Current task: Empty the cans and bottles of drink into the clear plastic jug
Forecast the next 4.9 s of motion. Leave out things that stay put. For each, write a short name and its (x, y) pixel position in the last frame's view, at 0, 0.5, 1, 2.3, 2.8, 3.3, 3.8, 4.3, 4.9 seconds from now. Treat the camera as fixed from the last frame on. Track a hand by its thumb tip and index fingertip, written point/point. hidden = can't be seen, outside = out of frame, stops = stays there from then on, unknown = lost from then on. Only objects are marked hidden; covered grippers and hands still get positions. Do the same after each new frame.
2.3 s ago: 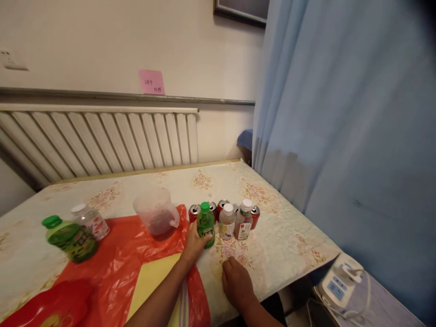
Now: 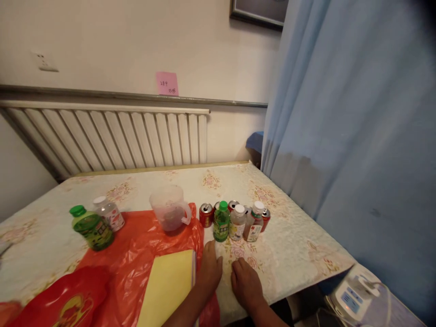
green tea bottle: (93, 229) (93, 229) (93, 229) (89, 231) (89, 235) (120, 265) (157, 304) (164, 313) (167, 317)
green bottle cap: (78, 211) (78, 211) (78, 211) (75, 215) (70, 215) (78, 230) (119, 262) (119, 276) (129, 272)
left hand: (217, 258)/(216, 241) (211, 246)/(207, 229) (207, 241)/(205, 226) (106, 233)/(73, 236) (96, 231)/(85, 233) (107, 259)/(117, 252) (143, 301)/(150, 278) outside/(156, 286) outside/(154, 295)

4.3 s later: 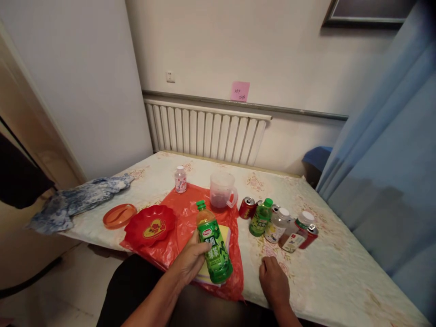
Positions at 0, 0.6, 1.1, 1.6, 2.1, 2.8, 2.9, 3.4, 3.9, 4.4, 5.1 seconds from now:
green tea bottle: (213, 245) (213, 250) (211, 252) (212, 252) (211, 255) (209, 262) (209, 268) (209, 278) (188, 256) (187, 206) (190, 201)
green bottle cap: (201, 204) (206, 206) (207, 207) (209, 206) (209, 207) (213, 215) (220, 219) (232, 247) (227, 240) (208, 247) (208, 247)
left hand: (213, 247)/(213, 226) (213, 253)/(213, 229) (215, 268)/(213, 232) (213, 270)/(213, 232) (208, 273)/(212, 233) (214, 266)/(213, 241) (216, 275)/(216, 244) (211, 289)/(222, 256) (190, 270)/(195, 237) (192, 210)/(185, 198) (193, 206)/(188, 196)
right hand: (266, 264)/(263, 265) (229, 262)/(228, 243) (215, 273)/(218, 246) (216, 274)/(219, 247) (215, 275)/(219, 248) (214, 278)/(217, 250) (222, 263)/(225, 242) (230, 240)/(229, 243) (225, 245)/(222, 236) (208, 252)/(201, 244) (229, 188)/(230, 194)

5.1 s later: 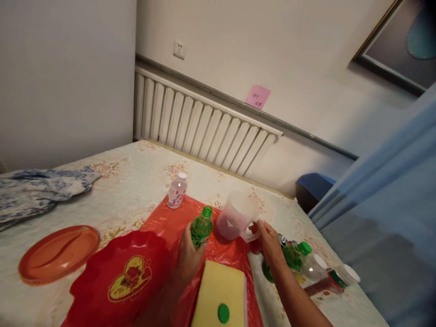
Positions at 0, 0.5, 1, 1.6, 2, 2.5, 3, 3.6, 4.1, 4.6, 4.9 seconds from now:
clear plastic jug: (236, 216) (238, 216) (249, 215) (251, 216) (251, 217) (251, 216) stops
right hand: (259, 221)/(254, 226) (260, 210)/(261, 224) (270, 192)/(278, 208) (261, 190)/(273, 199) (255, 193)/(272, 200) (253, 192)/(269, 199) (251, 192)/(265, 199) stops

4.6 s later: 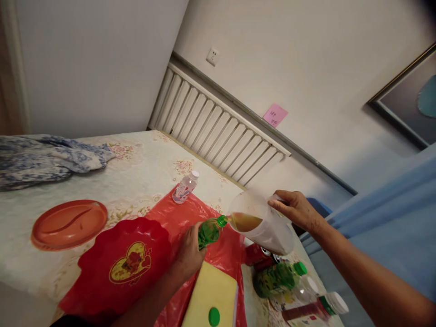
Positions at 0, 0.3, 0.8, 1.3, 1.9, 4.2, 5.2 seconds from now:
green tea bottle: (207, 233) (207, 234) (207, 234) (207, 233) (207, 234) (207, 235) (214, 243)
green bottle cap: (214, 316) (214, 316) (214, 316) (214, 316) (214, 316) (214, 316) (239, 232)
clear plastic jug: (262, 223) (262, 223) (262, 222) (262, 222) (262, 221) hidden (232, 214)
left hand: (201, 245)/(204, 224) (201, 245)/(204, 224) (202, 245)/(204, 224) (202, 246)/(204, 224) (202, 246)/(205, 224) (204, 246)/(204, 224) (209, 252)/(213, 231)

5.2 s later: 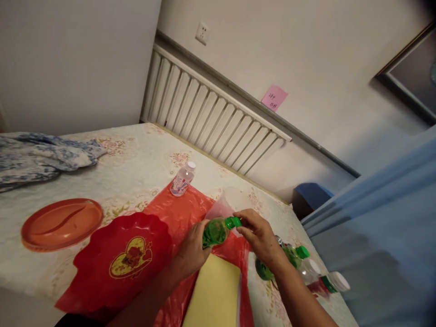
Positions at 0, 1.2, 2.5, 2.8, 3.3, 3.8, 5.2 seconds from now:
green tea bottle: (213, 233) (212, 234) (211, 234) (211, 233) (210, 232) (235, 242) (271, 249)
green bottle cap: (238, 222) (231, 222) (230, 220) (229, 219) (228, 217) (255, 222) (286, 234)
left hand: (209, 242)/(212, 222) (208, 244)/(212, 222) (208, 243)/(212, 223) (210, 242)/(211, 221) (209, 242)/(209, 220) (238, 257)/(235, 226) (272, 260)/(273, 238)
right hand: (238, 227)/(233, 218) (231, 225)/(226, 218) (224, 225)/(230, 222) (225, 223)/(230, 220) (250, 282)/(247, 271) (266, 320)/(258, 313) (267, 322)/(262, 321)

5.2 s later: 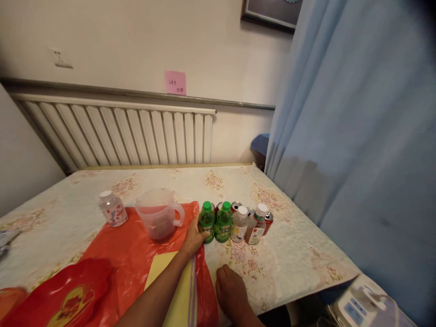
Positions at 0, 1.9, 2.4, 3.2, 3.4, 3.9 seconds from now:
clear bottle with pink and white label: (113, 209) hidden (99, 220) (159, 290) (166, 296) (174, 305)

